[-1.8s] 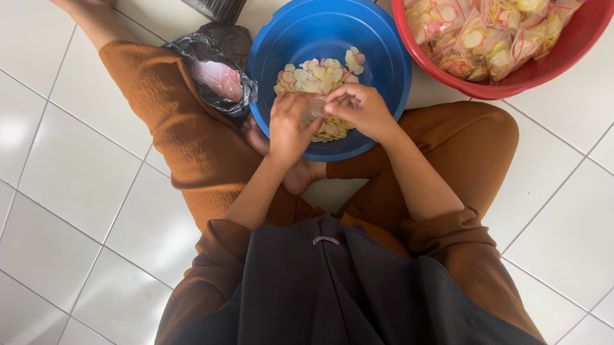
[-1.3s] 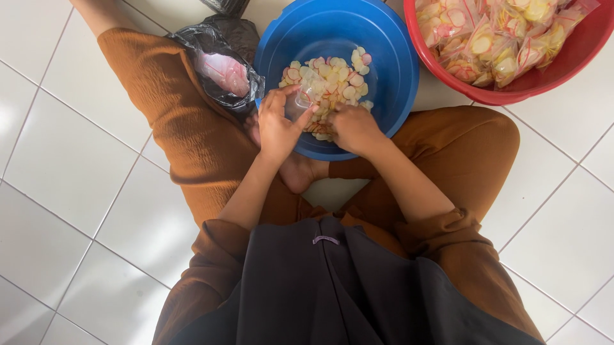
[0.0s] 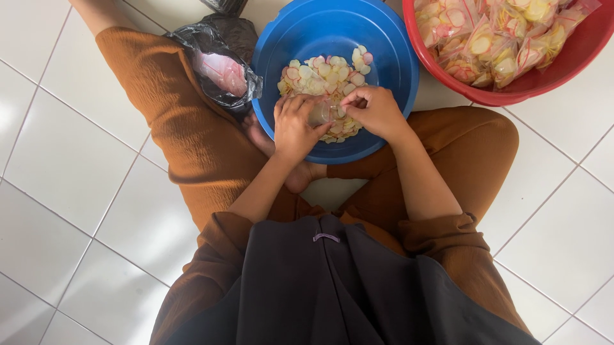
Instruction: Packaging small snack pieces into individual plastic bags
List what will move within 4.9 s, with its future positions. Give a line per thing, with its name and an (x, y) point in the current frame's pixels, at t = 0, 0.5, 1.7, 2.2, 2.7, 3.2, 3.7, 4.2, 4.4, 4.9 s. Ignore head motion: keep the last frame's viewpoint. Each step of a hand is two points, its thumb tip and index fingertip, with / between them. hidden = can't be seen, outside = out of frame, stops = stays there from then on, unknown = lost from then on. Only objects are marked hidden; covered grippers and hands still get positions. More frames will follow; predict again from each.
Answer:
small clear plastic bag: (323, 112) (309, 108) (320, 112) stops
left hand: (330, 125)/(324, 99) (328, 109)/(308, 88) (333, 124)/(323, 95) (331, 123)/(324, 95) (331, 123)/(323, 96) (330, 123)/(324, 96) (330, 124)/(323, 97) (330, 123)/(322, 95) (331, 121)/(321, 93) (329, 118)/(318, 93)
right hand: (346, 110)/(343, 105) (336, 123)/(335, 123) (339, 106)/(341, 97) (339, 107)/(337, 93) (346, 107)/(335, 92) (350, 105)/(331, 88) (347, 105)/(327, 82) (335, 139)/(352, 117) (330, 142)/(338, 122) (350, 104)/(346, 95)

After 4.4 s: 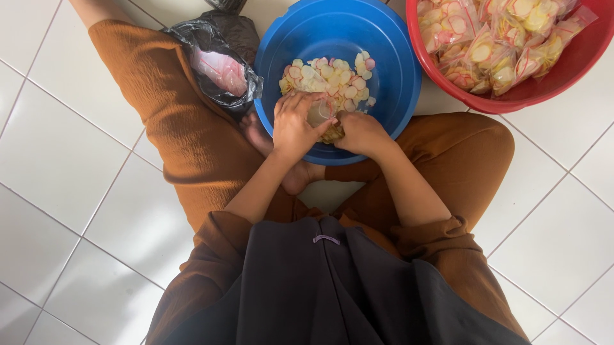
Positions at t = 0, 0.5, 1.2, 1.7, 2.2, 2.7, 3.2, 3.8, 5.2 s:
handful of round crackers: hidden (351, 107) (346, 105) (350, 105) (350, 104) (349, 103) (347, 101) (335, 107) hidden
right hand: (330, 144)/(338, 123) (351, 106)/(347, 97) (341, 111)/(340, 100) (340, 106)/(339, 98) (347, 110)/(342, 93) (350, 106)/(341, 90) (348, 105)/(337, 84) (345, 111)/(328, 92) (353, 109)/(347, 99)

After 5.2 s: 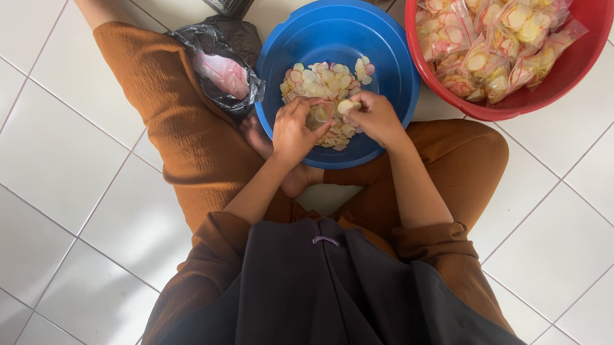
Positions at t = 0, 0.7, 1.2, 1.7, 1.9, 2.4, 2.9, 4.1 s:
small clear plastic bag: (319, 115) (321, 117) (321, 117) (322, 117) (321, 116) (297, 105) (299, 106) (319, 120)
handful of round crackers: (347, 106) (340, 106) (336, 109) (327, 115) hidden hidden hidden hidden
handful of round crackers: hidden hidden hidden hidden hidden hidden (330, 136) (338, 113)
left hand: (331, 124)/(321, 103) (331, 127)/(323, 103) (331, 127)/(324, 104) (331, 128)/(323, 104) (331, 127)/(321, 104) (315, 110)/(295, 93) (315, 110)/(297, 91) (328, 130)/(321, 107)
right hand: (353, 113)/(347, 103) (341, 106)/(336, 95) (344, 108)/(335, 94) (338, 109)/(329, 96) (356, 95)/(350, 84) (334, 93)/(328, 87) (326, 147)/(326, 130) (338, 114)/(333, 102)

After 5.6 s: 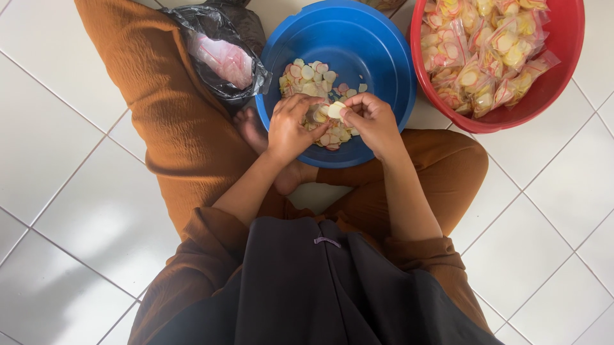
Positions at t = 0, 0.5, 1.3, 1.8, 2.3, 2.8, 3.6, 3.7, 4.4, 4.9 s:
small clear plastic bag: (318, 115) (320, 116) (335, 87) (355, 74) (380, 69) (344, 109) (338, 118) (337, 118) (368, 101) (549, 46)
left hand: (330, 122)/(323, 102) (328, 124)/(323, 102) (335, 122)/(308, 80) (327, 130)/(305, 96) (329, 132)/(314, 108) (327, 114)/(320, 92) (331, 103)/(338, 107) (332, 104)/(334, 108) (317, 88)/(328, 97) (280, 96)/(285, 93)
right hand: (343, 112)/(341, 106) (336, 111)/(332, 103) (348, 94)/(352, 97) (371, 75)/(376, 81) (391, 77)/(394, 82) (365, 113)/(366, 111) (365, 111)/(362, 115) (356, 119)/(358, 119) (393, 102)/(389, 101) (520, 44)/(518, 43)

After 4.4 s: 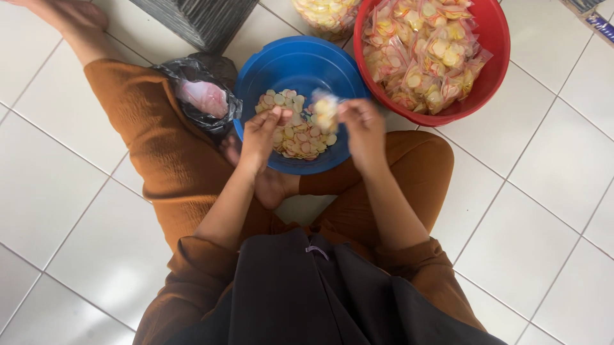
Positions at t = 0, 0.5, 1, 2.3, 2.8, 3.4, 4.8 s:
small clear plastic bag: (325, 112) (471, 46) stops
small clear plastic bag: hidden (277, 116) (268, 122) (286, 115) (301, 120) (291, 118) (293, 126)
left hand: (280, 107)/(291, 114) (253, 120)/(257, 117) (256, 125)/(258, 122) (300, 122)/(277, 103) (308, 129)/(293, 111) (289, 127)/(278, 100) (298, 139)/(290, 116)
right hand: (341, 107)/(338, 107) (441, 47)/(437, 46) (276, 133)/(271, 110) (313, 119)/(307, 105) (311, 123)/(307, 117) (303, 131)/(304, 116) (323, 127)/(317, 124)

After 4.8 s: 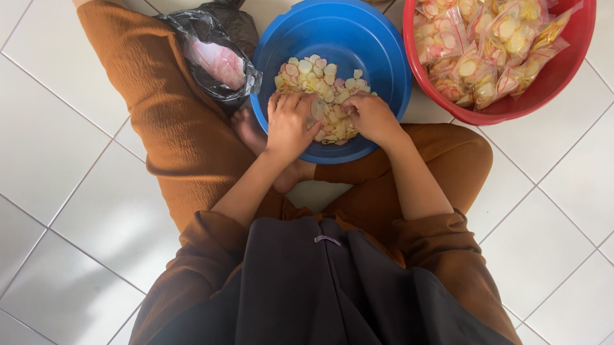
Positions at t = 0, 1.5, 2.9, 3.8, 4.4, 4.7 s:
right hand: (349, 110)/(343, 106) (331, 117)/(330, 106) (338, 116)/(331, 103) (340, 114)/(326, 92) (339, 128)/(349, 106) (328, 134)/(330, 119)

